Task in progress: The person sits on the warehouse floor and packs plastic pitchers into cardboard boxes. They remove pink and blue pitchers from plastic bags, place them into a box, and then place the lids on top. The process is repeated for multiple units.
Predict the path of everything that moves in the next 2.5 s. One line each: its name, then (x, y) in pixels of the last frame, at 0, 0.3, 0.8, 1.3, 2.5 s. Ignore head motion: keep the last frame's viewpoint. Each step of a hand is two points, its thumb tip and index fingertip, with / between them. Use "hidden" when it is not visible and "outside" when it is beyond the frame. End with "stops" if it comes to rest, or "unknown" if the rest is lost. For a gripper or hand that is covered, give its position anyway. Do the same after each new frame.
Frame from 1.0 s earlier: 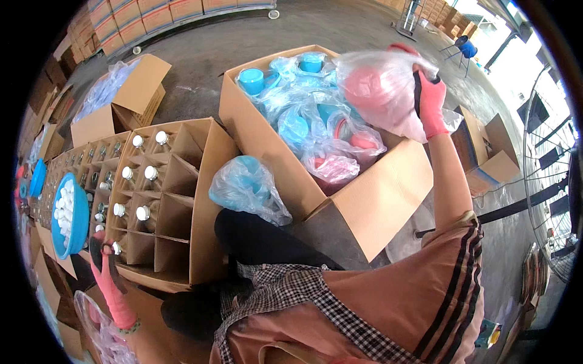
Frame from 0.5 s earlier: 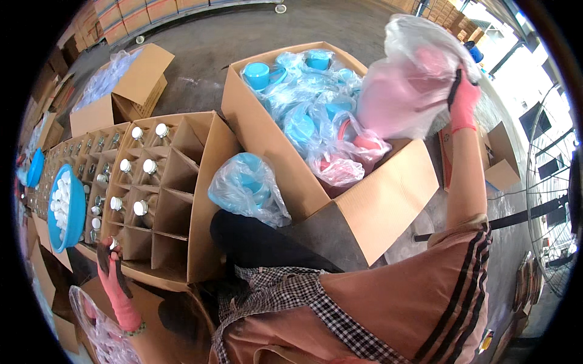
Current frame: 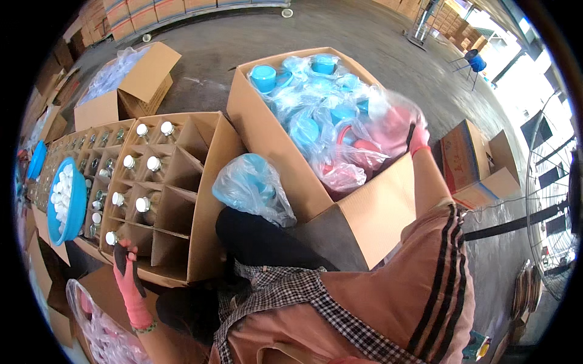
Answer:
pink pitcher in a plastic bag: (390, 126) (367, 139) (367, 139) hidden hidden
blue pitcher: (251, 187) (251, 187) (240, 190) (226, 203) (189, 271)
clear plastic bag: (255, 193) (255, 193) (242, 195) (228, 199) (162, 350)
left hand: (129, 255)/(125, 242) (134, 278)/(130, 268) (200, 290)/(186, 277) (200, 298)/(190, 289) outside
right hand: (418, 118)/(414, 127) (387, 129)/(399, 126) (242, 199)/(239, 177) (245, 171)/(247, 151) (211, 147)/(219, 158)

